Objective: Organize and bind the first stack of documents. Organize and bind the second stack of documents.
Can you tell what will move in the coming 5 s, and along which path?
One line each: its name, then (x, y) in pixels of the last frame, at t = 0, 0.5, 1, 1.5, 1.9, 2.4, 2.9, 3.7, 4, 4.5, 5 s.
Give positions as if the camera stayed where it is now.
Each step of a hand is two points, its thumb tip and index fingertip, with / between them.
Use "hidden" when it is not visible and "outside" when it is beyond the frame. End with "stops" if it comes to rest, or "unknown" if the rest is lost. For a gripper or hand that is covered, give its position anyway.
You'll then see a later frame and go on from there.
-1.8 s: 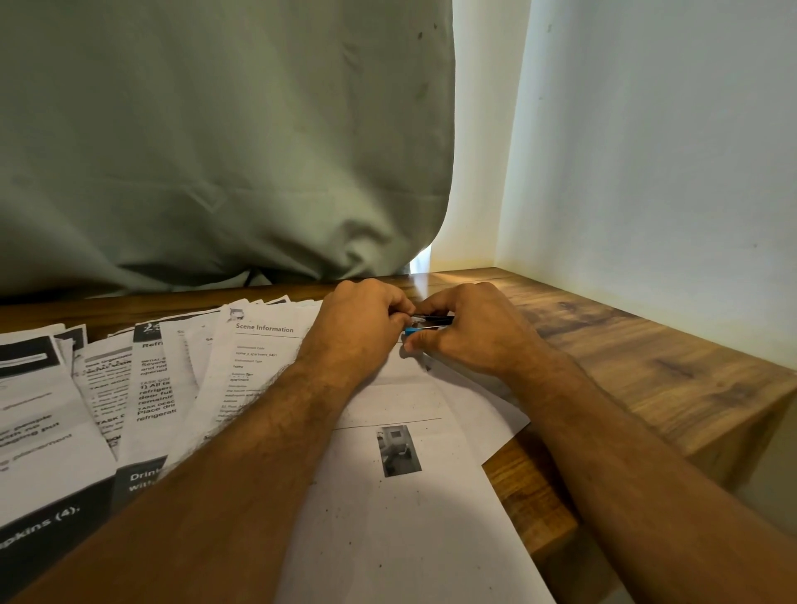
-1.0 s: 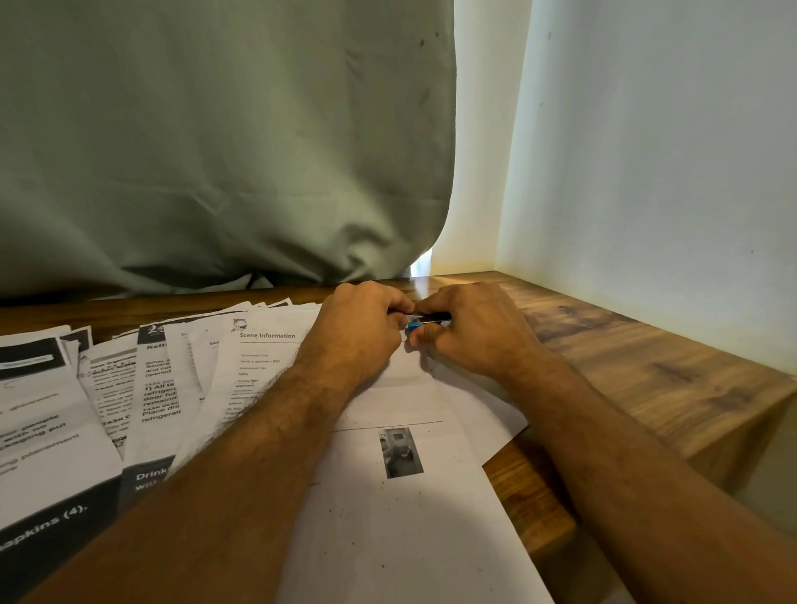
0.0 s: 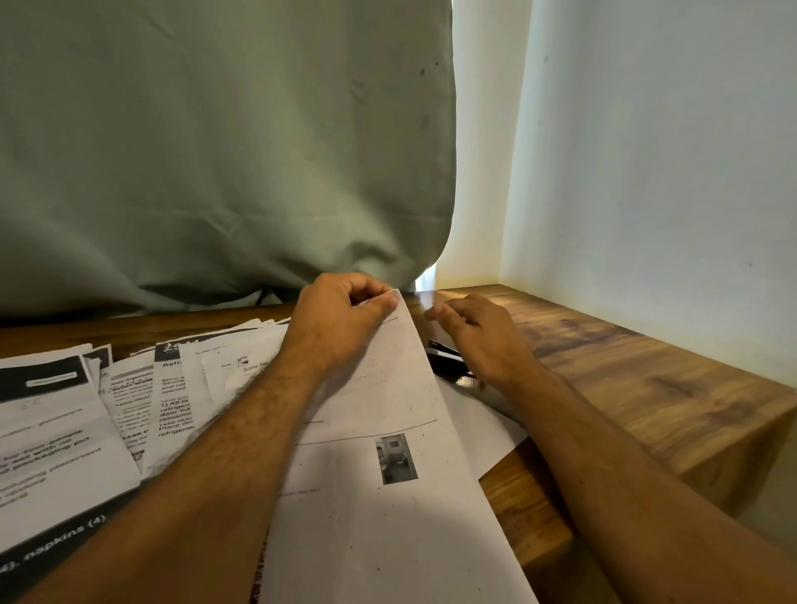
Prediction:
stapled paper packet with QR code and small photo: (361, 446) (357, 433) (390, 346) (541, 336) (572, 364) (556, 367) (520, 359) stops
sheet with QR code and wide photo: hidden hidden hidden (348, 415) (348, 415) (348, 415) (348, 421) (302, 427) (295, 433) (300, 440) (299, 444)
left hand: (394, 292)/(399, 295) (371, 277)/(360, 257) (330, 302)/(338, 306) (495, 312)/(497, 303) (499, 371)/(493, 339) (493, 351)/(490, 314) (275, 373)/(257, 351) (234, 384)/(214, 350) (218, 353)/(207, 329) (201, 365)/(229, 334) (218, 355)/(182, 320)
right hand: (428, 304)/(425, 322) (393, 356)/(394, 372) (469, 298)/(451, 314) (613, 329)/(593, 304) (636, 353)/(608, 328) (598, 352)/(578, 325) (355, 380)/(360, 372) (272, 393)/(290, 379) (249, 403)/(246, 392) (248, 392)/(250, 376) (257, 396)/(229, 392)

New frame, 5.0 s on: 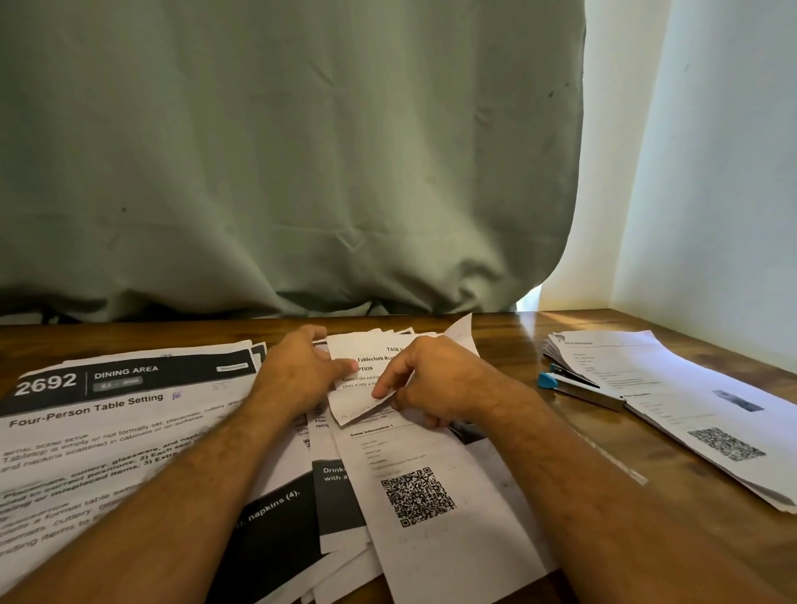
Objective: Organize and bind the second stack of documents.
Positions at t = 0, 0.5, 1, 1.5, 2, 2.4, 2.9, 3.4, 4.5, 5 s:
sheet with QR code and wide photo: (438, 455) (436, 433) (432, 428) (437, 429) (452, 451) (456, 452) (456, 456) (448, 443) (437, 432) (457, 447)
white tablecloth task sheet: (371, 361) (370, 348) (349, 393) hidden hidden hidden hidden hidden hidden hidden
left hand: (360, 360)/(327, 326) (321, 328)/(324, 322) (345, 327)/(362, 324) (354, 330)/(377, 324) (333, 363)/(339, 342) (353, 360)/(319, 333) (362, 350)/(348, 342) (352, 338)/(348, 333) (345, 329)/(354, 319) (335, 363)/(333, 348)
right hand: (396, 403)/(373, 396) (434, 358)/(414, 358) (408, 307)/(398, 287) (390, 326)/(383, 283) (420, 411)/(411, 405) (417, 414)/(405, 418) (411, 417)/(397, 420) (409, 342)/(392, 311) (397, 331)/(390, 322) (419, 393)/(415, 389)

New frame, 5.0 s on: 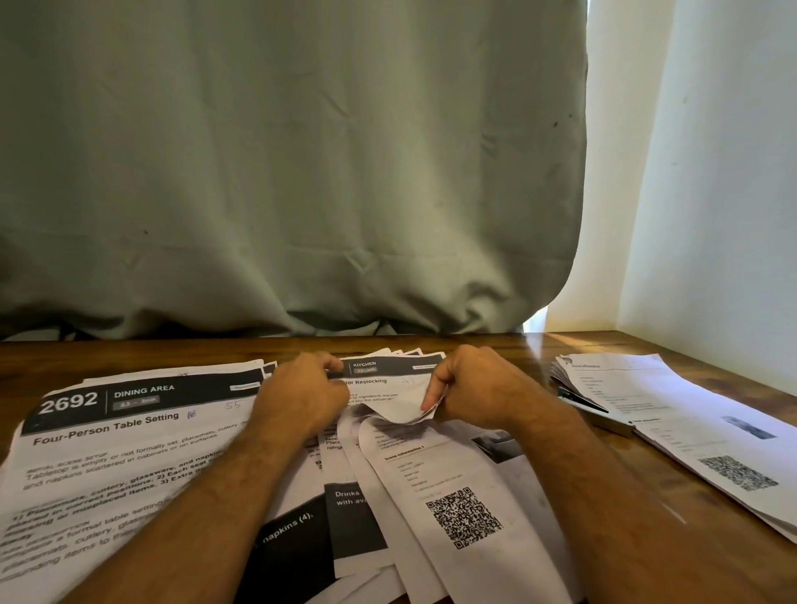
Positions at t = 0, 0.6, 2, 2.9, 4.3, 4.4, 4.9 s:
sheet with QR code and wide photo: (467, 471) (461, 468) (455, 463) (471, 455) (485, 454) stops
2641 kitchen sheet with dark bands: (346, 458) (344, 453) (359, 368) (260, 343) (275, 506) (259, 516) (257, 542)
left hand: (346, 384)/(343, 368) (355, 367)/(326, 336) (312, 298)/(321, 305) (136, 267)/(152, 267) (155, 318)/(179, 335) (145, 330)/(145, 320) (130, 393)/(99, 365)
right hand: (428, 414)/(424, 411) (417, 359)/(409, 356) (399, 374)/(390, 351) (398, 399)/(386, 361) (224, 415)/(221, 401) (220, 431)/(215, 420) (215, 451)/(196, 441)

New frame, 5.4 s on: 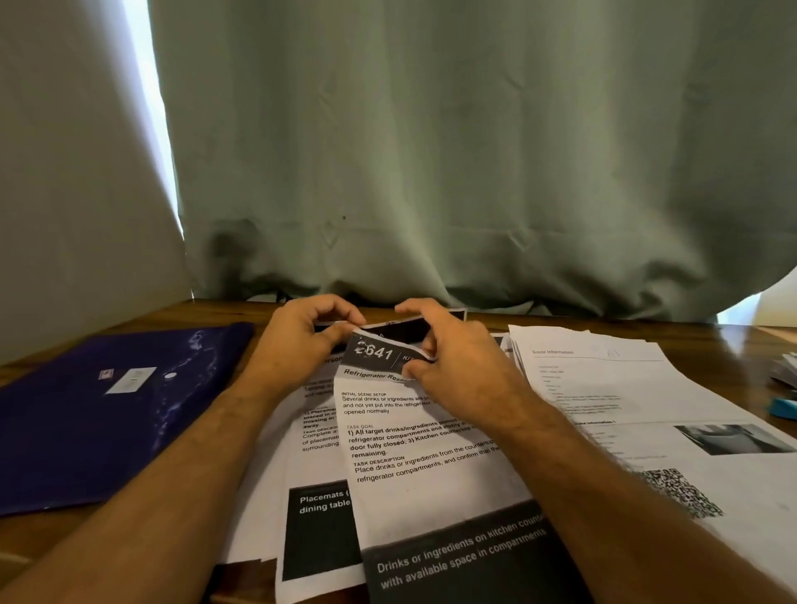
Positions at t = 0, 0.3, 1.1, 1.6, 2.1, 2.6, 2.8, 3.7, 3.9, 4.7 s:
white sheet with thin gray header: hidden hidden hidden hidden hidden hidden hidden hidden (382, 342) (343, 341)
left hand: (353, 327)/(361, 324) (341, 295)/(354, 321) (341, 359)/(318, 326) (325, 325)/(322, 319) (309, 303)/(323, 329) (340, 340)/(323, 314) (338, 334)/(329, 315) (365, 340)/(358, 354) (349, 353)/(349, 320) (295, 306)/(296, 308)
right hand: (398, 369)/(393, 311) (406, 397)/(395, 373) (407, 407)/(395, 378) (406, 402)/(394, 371) (407, 402)/(392, 374) (410, 413)/(392, 382) (410, 409)/(393, 379) (405, 397)/(388, 362) (405, 400)/(386, 367) (404, 375)/(389, 365)

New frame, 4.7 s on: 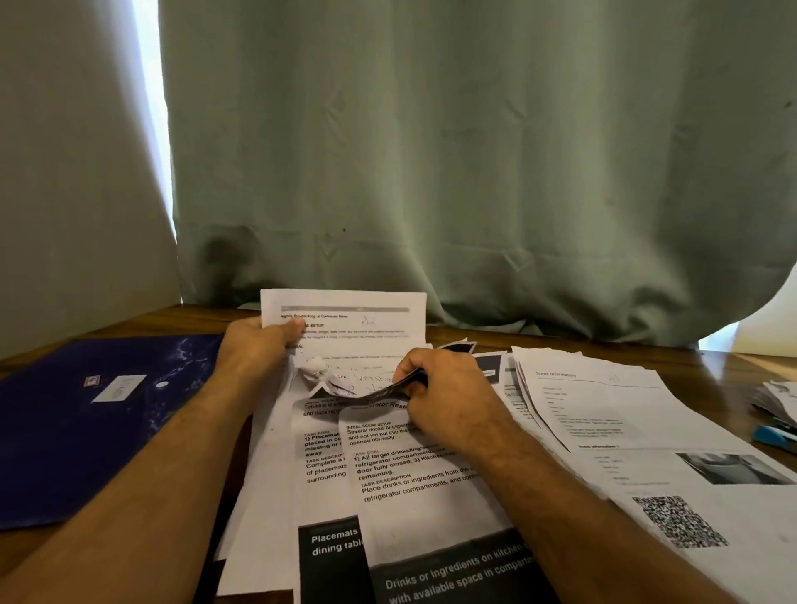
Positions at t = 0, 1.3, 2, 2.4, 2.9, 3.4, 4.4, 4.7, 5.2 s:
2641 kitchen sheet with dark bands: (442, 486) (576, 256) (504, 447) (498, 451) (498, 450) (497, 448) (714, 409) (749, 494) (726, 501)
white sheet with thin gray header: (342, 355) (408, 174) (412, 444) (409, 446) (409, 445) hidden hidden hidden hidden
left hand: (297, 317)/(297, 320) outside (419, 316)/(445, 347) (444, 331)/(450, 335) (436, 330)/(449, 331) (444, 336)/(453, 332) (505, 392)/(507, 401) (529, 387)/(513, 402) (559, 382)/(541, 373)
right hand: (405, 392)/(391, 381) outside (478, 320)/(477, 325) (473, 324)/(473, 324) (490, 315)/(482, 304) (496, 319)/(487, 316) (651, 239)/(632, 246) (675, 340)/(671, 346) (629, 368)/(652, 367)

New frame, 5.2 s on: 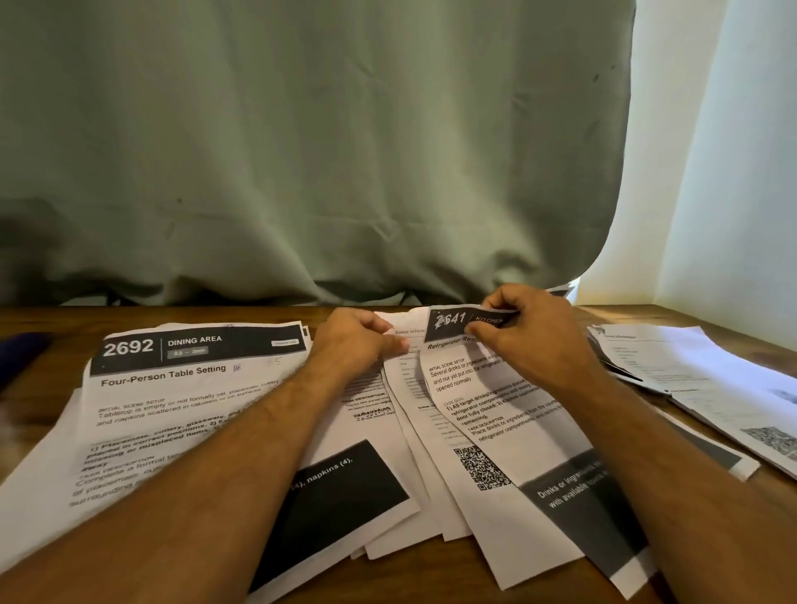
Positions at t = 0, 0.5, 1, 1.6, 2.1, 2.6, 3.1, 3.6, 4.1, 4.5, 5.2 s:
sheet with QR code and wide photo: (473, 436) (476, 434) (481, 437) (486, 447) (487, 451) (478, 445) (419, 409) hidden hidden hidden hidden
2641 kitchen sheet with dark bands: (542, 436) (555, 447) (551, 451) (563, 451) (561, 453) (551, 440) (492, 423) (496, 437) (508, 448) stops
white tablecloth task sheet: hidden hidden hidden (443, 335) (443, 335) hidden hidden hidden (431, 347) (428, 333) (413, 332)
left hand: (410, 346)/(395, 340) (411, 334)/(397, 336) (432, 351)/(435, 355) (451, 401)/(457, 393) (463, 411)/(473, 383) (421, 323)/(434, 323) (393, 299)/(417, 311) (417, 327)/(428, 312) (401, 342)/(390, 325) (409, 344)/(398, 331) (403, 345)/(385, 323)
right hand: (466, 324)/(484, 320) (478, 376)/(487, 371) (479, 362)/(489, 359) (489, 370)/(486, 337) (508, 392)/(506, 382) (494, 336)/(493, 330) (450, 300)/(454, 301) (442, 319)/(430, 297) (461, 377)/(458, 373) (454, 368)/(454, 362) (454, 360)/(459, 359)

